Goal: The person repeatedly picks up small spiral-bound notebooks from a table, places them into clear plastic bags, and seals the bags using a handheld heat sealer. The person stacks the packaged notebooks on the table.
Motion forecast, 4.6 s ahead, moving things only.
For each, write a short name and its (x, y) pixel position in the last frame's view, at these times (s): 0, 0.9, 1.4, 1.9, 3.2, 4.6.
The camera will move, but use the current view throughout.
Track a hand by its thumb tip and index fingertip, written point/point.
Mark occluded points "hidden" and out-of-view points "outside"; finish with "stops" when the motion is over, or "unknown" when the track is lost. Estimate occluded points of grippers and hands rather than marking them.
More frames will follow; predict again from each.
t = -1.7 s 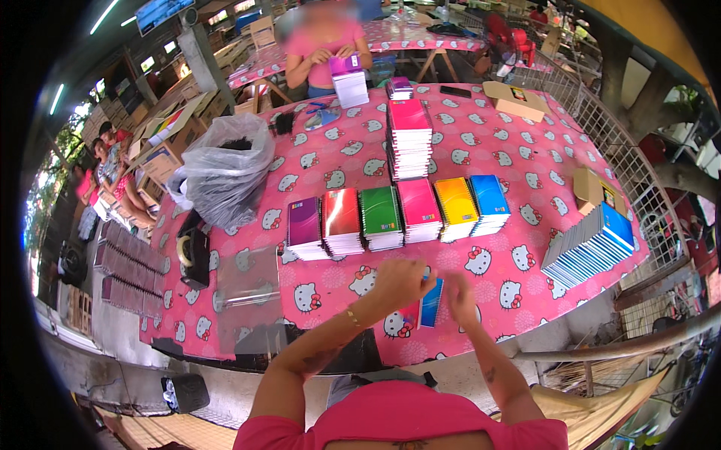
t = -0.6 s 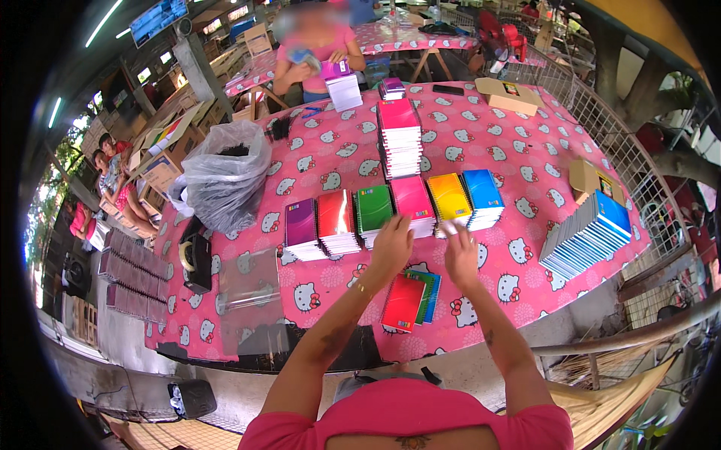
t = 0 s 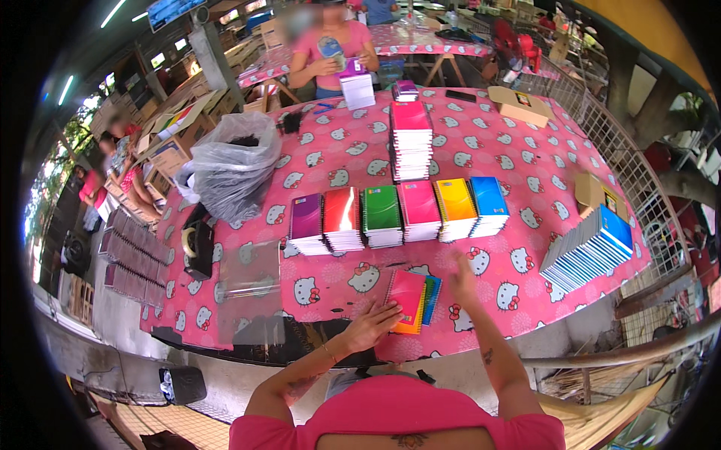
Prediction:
first stack of assorted spiral notebooks: (410, 301) (406, 303) (409, 298) (406, 299) (251, 308) (247, 288)
purple spiral notebook: (305, 216) (305, 216) (345, 239) (392, 299) hidden hidden
green spiral notebook: (381, 208) (381, 208) (405, 290) (418, 290) hidden hidden
left hand: (385, 318)/(399, 305) (361, 289)/(363, 269) (341, 278)/(345, 260) (416, 259)/(402, 262) (259, 326)/(245, 293) (236, 317)/(232, 313)
right hand: (455, 273)/(449, 253) (432, 258)/(429, 236) (413, 314)/(404, 302) (433, 286)/(437, 287) (241, 325)/(258, 290) (278, 323)/(280, 315)

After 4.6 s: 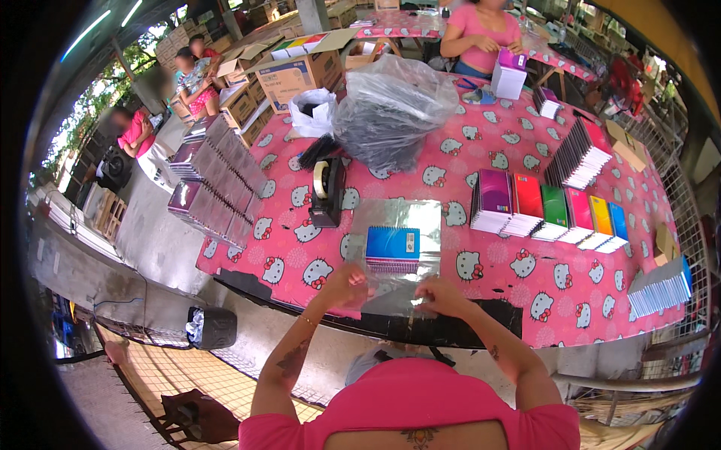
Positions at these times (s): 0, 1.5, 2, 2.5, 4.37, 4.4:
clear plastic wrapper: (394, 261) (392, 242) (396, 243) (393, 248) stops
left hand: (369, 278)/(360, 273) (369, 206)/(368, 209) (397, 210)/(400, 201) (392, 248)/(397, 239) (384, 245)/(378, 250) (389, 247)/(380, 253)
right hand: (420, 293)/(423, 285) (380, 275)/(388, 254) (387, 276)/(388, 255) (386, 276)/(388, 256) (405, 274)/(404, 258) (404, 274)/(404, 258)

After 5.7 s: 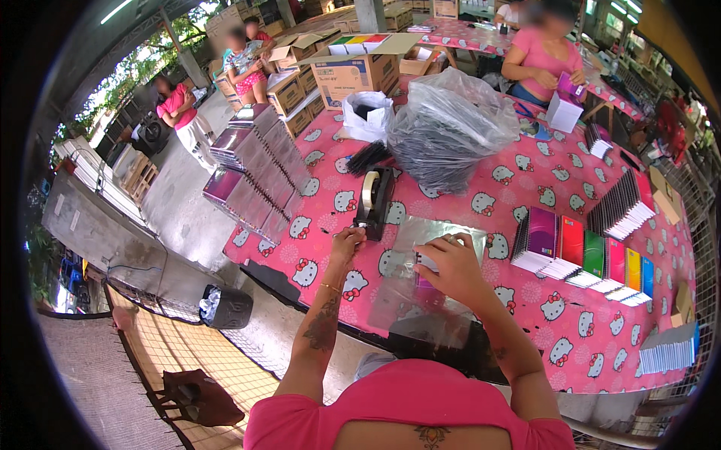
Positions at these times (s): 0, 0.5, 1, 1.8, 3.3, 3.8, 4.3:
left hand: (361, 226)/(362, 228) (414, 250)/(421, 243) (446, 247)/(452, 227) (429, 268)/(431, 257) (377, 221)/(374, 222) (439, 247)/(439, 231) (449, 258)/(447, 230)
right hand: (420, 269)/(421, 251) (418, 271)/(426, 248) (440, 289)/(440, 263) (442, 272)/(442, 260) (446, 252)/(448, 235) (444, 250)/(448, 233) (464, 252)/(465, 242)

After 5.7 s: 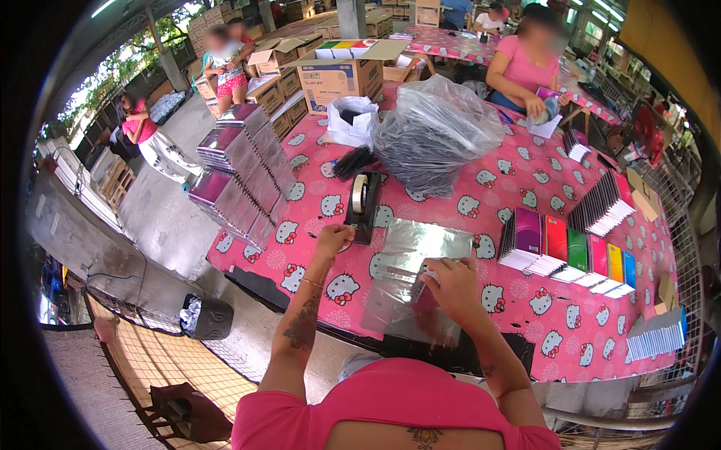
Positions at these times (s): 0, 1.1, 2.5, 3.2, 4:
first stack of assorted spiral notebooks: (434, 286) (443, 272) (434, 282) stops
clear plastic wrapper: (434, 283) (443, 270) (432, 280) stops
left hand: (351, 230)/(352, 233) (332, 237)/(348, 238) (415, 263)/(425, 257) (445, 262)/(459, 248) (434, 277)/(442, 248)
right hand: (424, 279)/(427, 264) (358, 237)/(357, 234) (423, 283)/(430, 265) (444, 298)/(442, 278) (443, 275)/(440, 256)

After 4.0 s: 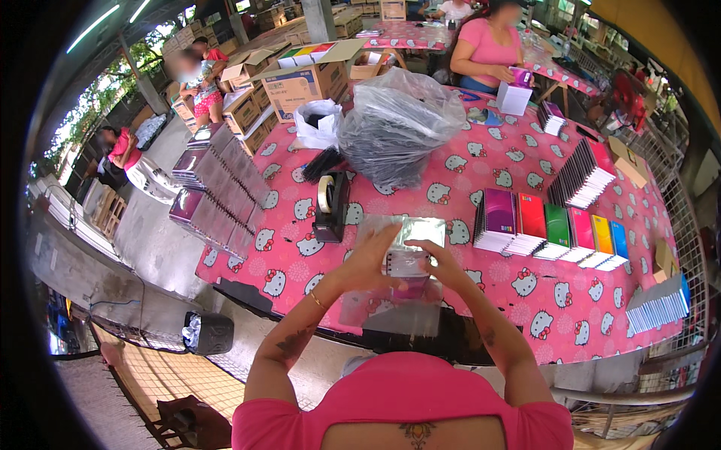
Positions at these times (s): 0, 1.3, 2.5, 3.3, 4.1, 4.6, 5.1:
first stack of assorted spiral notebooks: (408, 273) (413, 275) (410, 277) (410, 278) (222, 222) (177, 195) (180, 188)
clear plastic wrapper: (408, 271) (412, 272) (410, 274) (410, 278) (222, 222) (176, 195) (180, 188)
left hand: (401, 267)/(405, 238) (318, 235)/(320, 237) (402, 258)/(400, 249) (419, 284)/(418, 242) (208, 232)/(203, 232) (196, 213)/(167, 215) (240, 202)/(209, 197)
right hand: (412, 265)/(409, 246) (417, 257)/(422, 245) (417, 255)/(421, 244) (435, 269)/(437, 250) (347, 251)/(343, 244) (384, 283)/(382, 279) (452, 285)/(453, 279)

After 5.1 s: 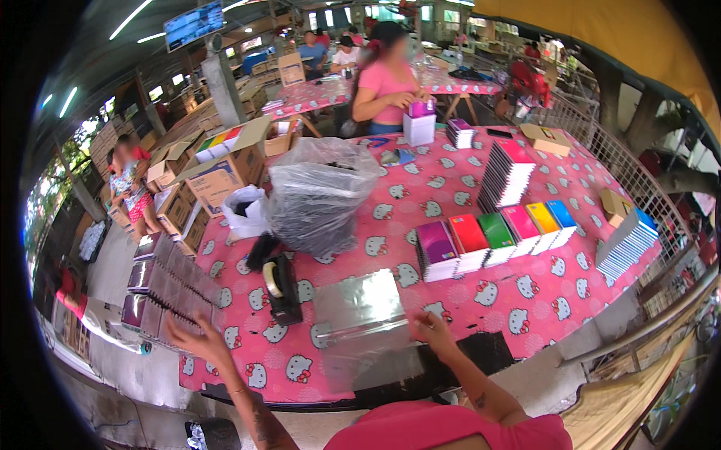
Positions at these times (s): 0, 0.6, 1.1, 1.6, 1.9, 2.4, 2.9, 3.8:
second stack of assorted spiral notebooks: hidden hidden (534, 291) (531, 292) (531, 292) (531, 292) (531, 294) (515, 299)
left hand: (195, 314)/(167, 315) (538, 257)/(537, 236) (547, 249)/(548, 239) (469, 256)/(471, 238) (511, 254)/(504, 250) (513, 257)/(506, 248) (526, 308)/(529, 297) (491, 286)/(483, 270)
right hand: (415, 323)/(414, 318) (564, 236)/(563, 220) (537, 305)/(533, 298) (529, 275)/(526, 263) (536, 288)/(537, 272) (552, 240)/(552, 229) (542, 267)/(537, 258) (536, 293)/(536, 283)

